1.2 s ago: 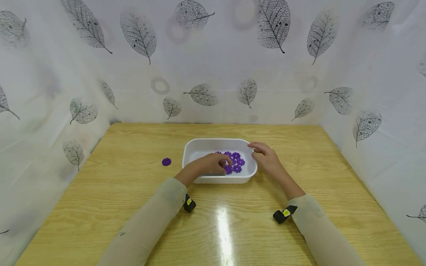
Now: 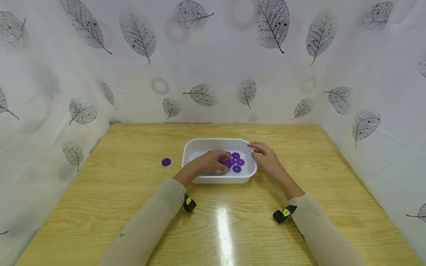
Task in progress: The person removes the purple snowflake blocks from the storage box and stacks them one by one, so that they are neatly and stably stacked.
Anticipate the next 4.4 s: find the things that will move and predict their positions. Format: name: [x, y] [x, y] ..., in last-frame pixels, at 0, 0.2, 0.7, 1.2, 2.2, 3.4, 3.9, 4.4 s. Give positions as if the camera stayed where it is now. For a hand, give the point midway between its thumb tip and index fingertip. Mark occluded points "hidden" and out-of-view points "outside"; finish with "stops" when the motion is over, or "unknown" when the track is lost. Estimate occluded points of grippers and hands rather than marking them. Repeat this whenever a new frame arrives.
purple snowflake block: [228, 163] [228, 159] [220, 143] [198, 139] [171, 144] [166, 159] stops
left hand: [229, 166] [229, 162] [221, 144] [200, 140] [172, 144] [166, 159] stops

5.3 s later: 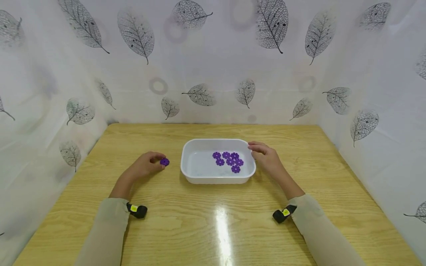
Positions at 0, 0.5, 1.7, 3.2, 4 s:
left hand: [164, 162] [164, 160] [213, 154] [220, 163] [221, 164]

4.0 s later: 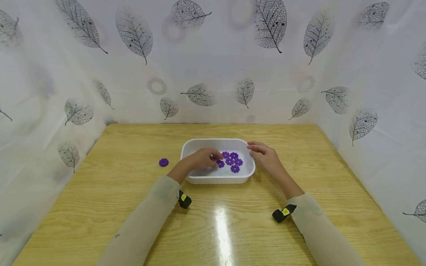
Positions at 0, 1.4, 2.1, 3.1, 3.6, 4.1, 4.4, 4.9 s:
purple snowflake block: [220, 164] [220, 165] [220, 164] [221, 154] [214, 149] [193, 147] [177, 147] [164, 155]
left hand: [220, 164] [221, 167] [221, 167] [222, 156] [216, 151] [194, 149] [179, 148] [165, 156]

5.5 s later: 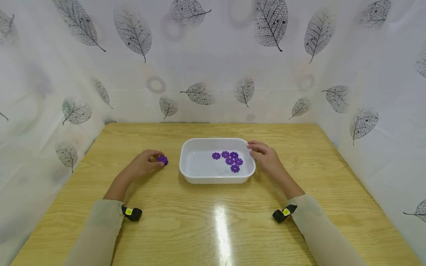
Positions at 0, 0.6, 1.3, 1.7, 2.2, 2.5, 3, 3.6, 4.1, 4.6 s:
left hand: [164, 160] [163, 161] [163, 161] [163, 161] [162, 161] [162, 161] [163, 153] [193, 144] [212, 150] [216, 155]

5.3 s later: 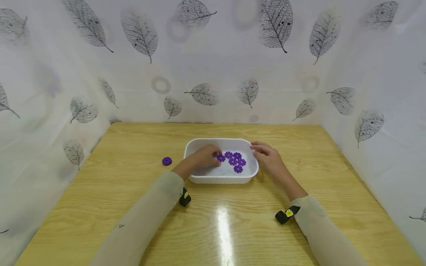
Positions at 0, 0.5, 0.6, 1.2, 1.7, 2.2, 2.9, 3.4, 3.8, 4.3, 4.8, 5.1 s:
purple snowflake block: [221, 157] [221, 160] [221, 160] [222, 161] [221, 161] [223, 159] [226, 147] [214, 144] [195, 144] [171, 144] [164, 151] [164, 154]
left hand: [221, 160] [221, 161] [221, 161] [222, 162] [222, 163] [223, 162] [226, 150] [215, 145] [196, 145] [172, 145] [165, 151] [165, 155]

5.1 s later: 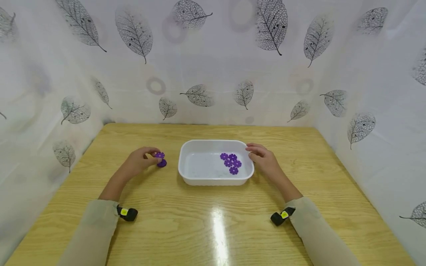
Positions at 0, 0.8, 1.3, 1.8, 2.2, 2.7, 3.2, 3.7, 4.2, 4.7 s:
left hand: [160, 156] [160, 161] [161, 162] [160, 161] [161, 158] [179, 149] [209, 154] [230, 165] [236, 172] [234, 172]

